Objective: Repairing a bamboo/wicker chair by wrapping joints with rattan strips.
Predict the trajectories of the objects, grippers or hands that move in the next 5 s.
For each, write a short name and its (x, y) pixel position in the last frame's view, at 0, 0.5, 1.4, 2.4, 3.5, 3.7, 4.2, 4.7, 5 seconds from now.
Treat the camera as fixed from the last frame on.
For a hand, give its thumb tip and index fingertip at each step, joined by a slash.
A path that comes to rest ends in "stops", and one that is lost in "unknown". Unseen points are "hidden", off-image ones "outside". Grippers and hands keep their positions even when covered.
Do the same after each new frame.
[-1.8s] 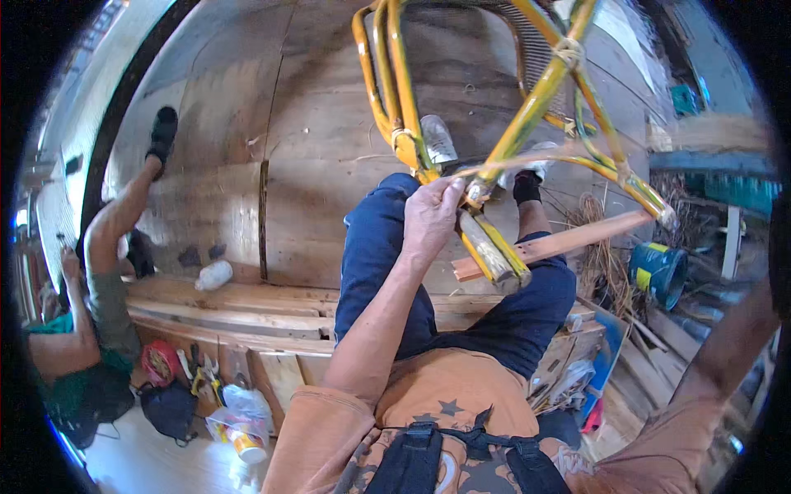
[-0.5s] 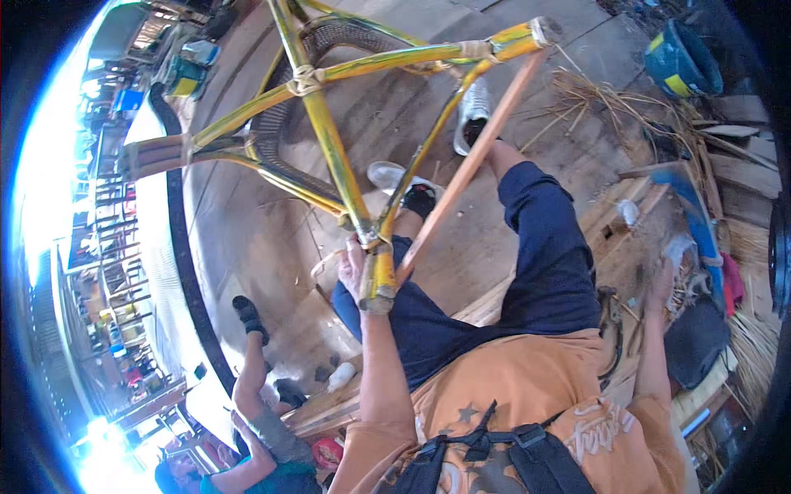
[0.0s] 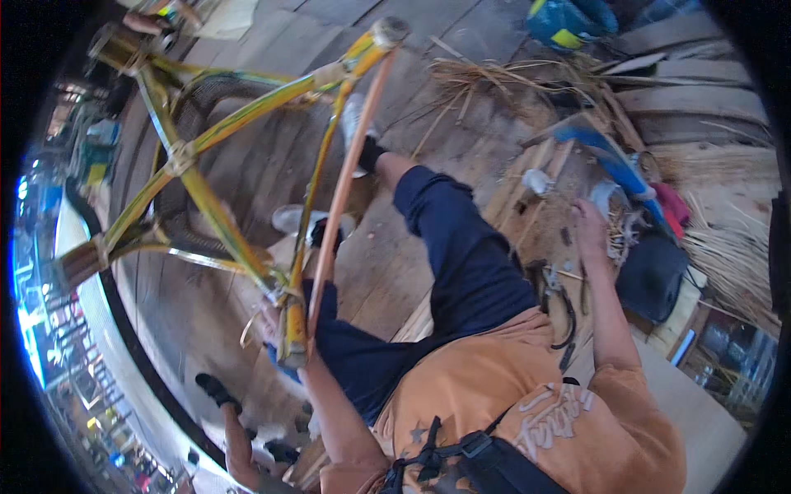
yellow bamboo chair: (180, 158) (179, 159) (179, 160) (173, 175) (179, 166) (192, 151) stops
long rattan strip: (247, 331) (249, 328) (250, 328) (239, 350) (247, 347) (250, 333) (244, 314) (247, 306) (260, 310)
thin glue applicator stick: hidden hidden (551, 197) (267, 290) hidden hidden (554, 188) (562, 184) (563, 190)
left hand: (302, 308)/(268, 301) (273, 313)/(244, 308) (269, 311)/(245, 308) (282, 292)/(273, 283) (288, 280)/(294, 267) (282, 286)/(290, 271) (305, 299)/(285, 287) (291, 303)/(281, 290) (281, 302)/(288, 292)
right hand: (575, 211)/(574, 203) (556, 192)/(555, 193) (561, 204)/(559, 204) (273, 277)/(265, 277) (298, 140)/(298, 141) (548, 106)/(545, 96) (567, 190)/(566, 191) (569, 183)/(568, 181) (578, 193)/(575, 187)

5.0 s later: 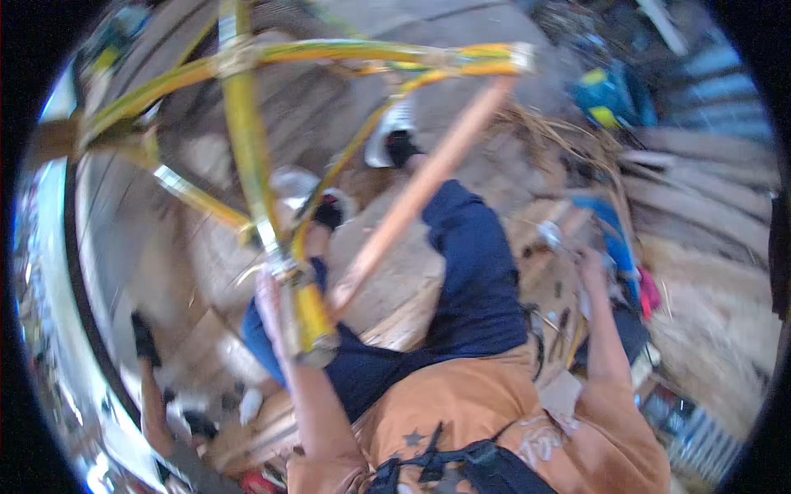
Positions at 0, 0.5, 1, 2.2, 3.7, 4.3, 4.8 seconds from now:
yellow bamboo chair: (235, 58) (252, 47) (231, 64) (220, 78) (225, 71) (261, 41) (234, 59)
long rattan strip: (243, 274) (210, 306) (210, 306) (207, 307) (210, 306) (213, 300) (220, 266)
thin glue applicator stick: (565, 248) (327, 211) (262, 252) (252, 262) (281, 267) (353, 151) (568, 245)
left hand: (272, 272)/(281, 263) (295, 251)/(292, 237) (303, 249)/(307, 246) (298, 251)/(302, 247) (299, 247)/(314, 249) (299, 248)/(299, 238) (295, 272)/(283, 262)
right hand: (578, 255)/(575, 249) (366, 188)/(347, 182) (269, 247)/(264, 241) (254, 251)/(253, 250) (294, 261)/(289, 259) (411, 166)/(393, 150) (582, 254)/(582, 250)

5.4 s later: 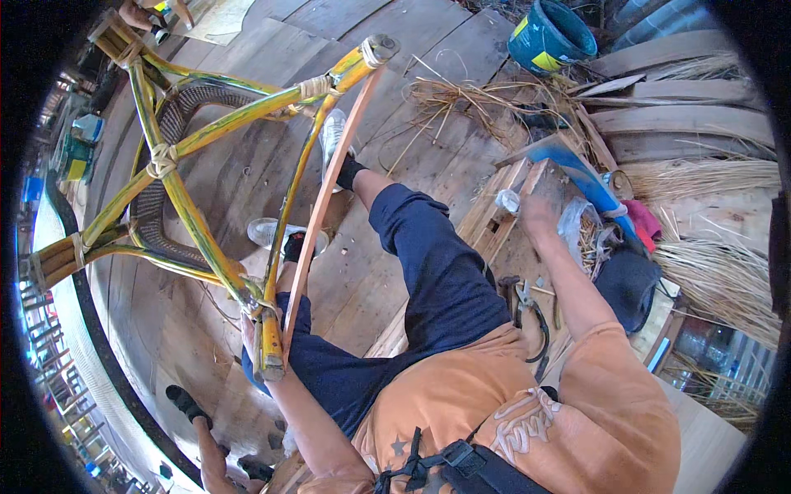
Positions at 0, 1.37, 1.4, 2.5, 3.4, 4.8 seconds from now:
thin glue applicator stick: (517, 210) (283, 292) (283, 292) (277, 301) (261, 300) (279, 300)
left hand: (257, 310)/(250, 296) (253, 318)/(256, 300) (252, 318)/(254, 301) (240, 320)/(248, 302) stops
right hand: (528, 207)/(526, 206) (298, 278)/(294, 280) (295, 280)/(291, 283) (290, 296)/(289, 295) (274, 294)/(272, 292) (301, 293)/(295, 294)

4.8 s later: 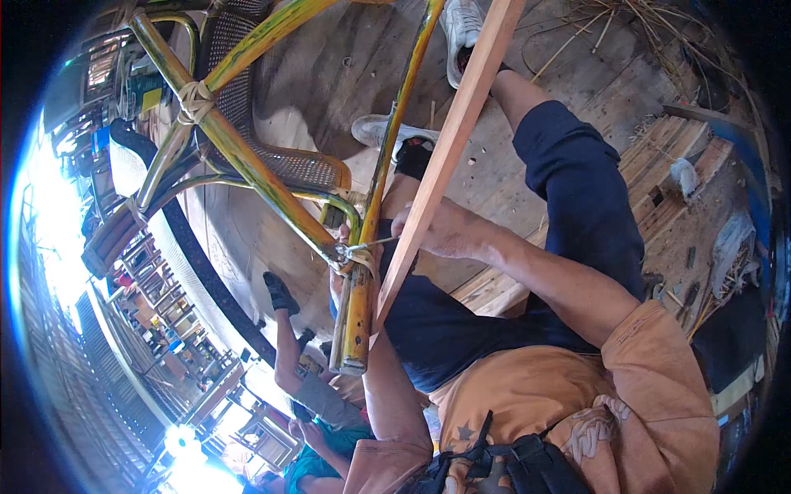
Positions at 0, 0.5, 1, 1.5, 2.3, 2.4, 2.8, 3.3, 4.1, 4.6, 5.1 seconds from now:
yellow bamboo chair: (195, 101) (195, 100) (223, 89) (226, 96) (236, 103) (237, 104) (241, 105) (236, 93) (199, 98) (196, 101) (189, 111)
long rattan strip: hidden hidden (308, 260) (308, 286) (306, 283) (305, 284) (307, 282) (310, 276) hidden hidden hidden
thin glue applicator stick: (377, 242) (374, 245) (553, 232) (353, 280) (327, 273) (326, 270) (326, 270) (325, 270) (387, 251) (380, 225) (360, 231)
left hand: (332, 255)/(345, 228) (334, 255)/(345, 230) (352, 246)/(355, 229) (347, 227)/(355, 216) (346, 232)/(353, 223) (345, 232)/(351, 223) (343, 232)/(350, 224) (346, 232)/(353, 221) (337, 254)/(346, 229) (335, 255)/(345, 229) (332, 259)/(340, 236)
right hand: (405, 237)/(399, 234) (397, 233)/(394, 229) (583, 250)/(580, 233) (370, 276)/(372, 269) (330, 264)/(332, 254) (330, 264)/(332, 252) (323, 263)/(328, 252) (332, 262)/(328, 245) (413, 256)/(406, 251) (405, 220)/(400, 218) (373, 216)/(372, 217)

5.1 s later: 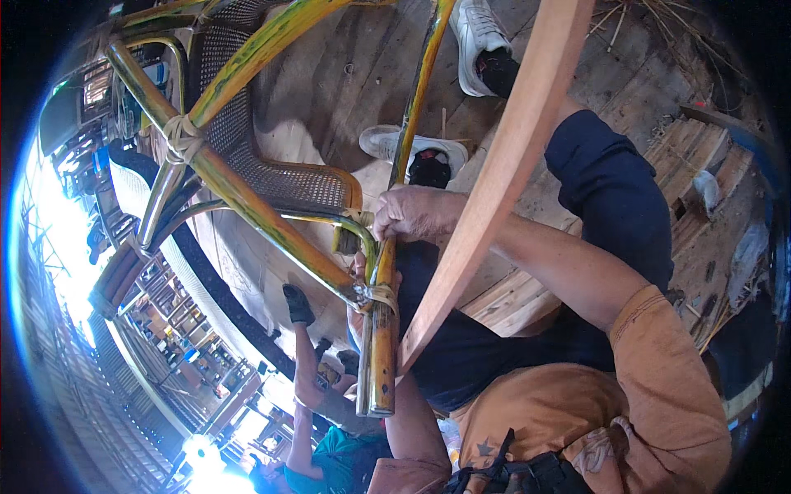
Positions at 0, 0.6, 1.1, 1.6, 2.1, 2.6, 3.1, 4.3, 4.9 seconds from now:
yellow bamboo chair: (182, 138) (175, 146) (175, 147) (188, 136) (195, 125) (193, 127) (195, 123) (177, 138) (177, 139)
thin glue applicator stick: (376, 257) (358, 271) (352, 264) (497, 180) (716, 213) (708, 201) (626, 220) (402, 278) (384, 284)
left hand: (347, 285)/(355, 261) (346, 289)/(355, 264) (347, 283)/(356, 257) (351, 288)/(351, 262) (354, 271)/(348, 248) (367, 271)/(353, 249) (351, 282)/(356, 255) (334, 291)/(352, 271) (344, 285)/(352, 258)
right hand: (389, 240)/(387, 242) (356, 254)/(356, 263) (342, 240)/(343, 246) (539, 190)/(539, 183) (725, 228)/(726, 224) (710, 208)/(709, 202) (644, 253)/(638, 239) (407, 279)/(404, 272) (402, 283)/(398, 282)

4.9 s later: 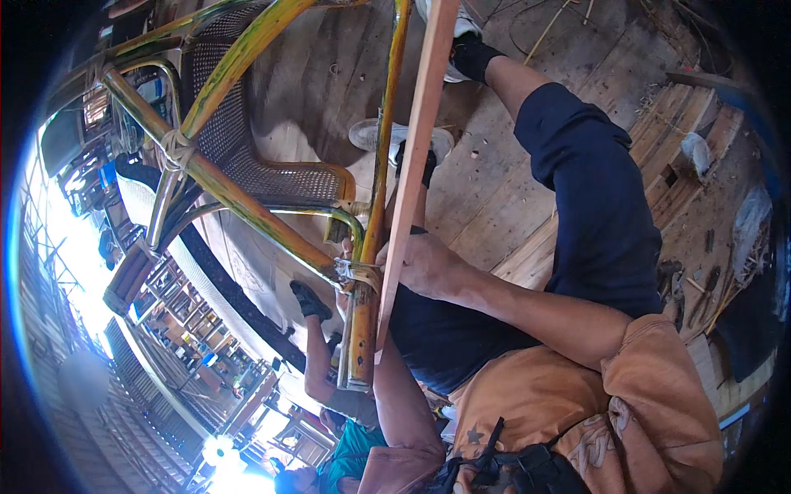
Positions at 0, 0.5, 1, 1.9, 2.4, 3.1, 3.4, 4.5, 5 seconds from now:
yellow bamboo chair: (176, 149) (198, 125) (198, 110) (181, 142) (197, 100) (197, 125) (215, 105) (196, 139) (180, 151)
long rattan strip: hidden (317, 262) (320, 292) (326, 291) (330, 282) (335, 281) (328, 269) hidden hidden
thin glue applicator stick: (368, 267) (495, 263) (342, 258) (337, 268) (327, 285) (727, 203) (724, 204) (710, 217) (710, 217)
left hand: (338, 272)/(345, 247) (349, 261)/(358, 249) (354, 240)/(359, 225) (358, 231)/(371, 228) (373, 222)/(379, 209) (350, 256)/(363, 246) (355, 237)/(365, 228) (339, 266)/(347, 241) (340, 267)/(348, 241)
right hand: (385, 264)/(383, 265) (524, 270)/(520, 264) (347, 238)/(343, 232) (343, 259)/(339, 259) (335, 280)/(327, 275) (728, 212)/(733, 201) (724, 220)/(727, 215) (422, 125)/(422, 112) outside

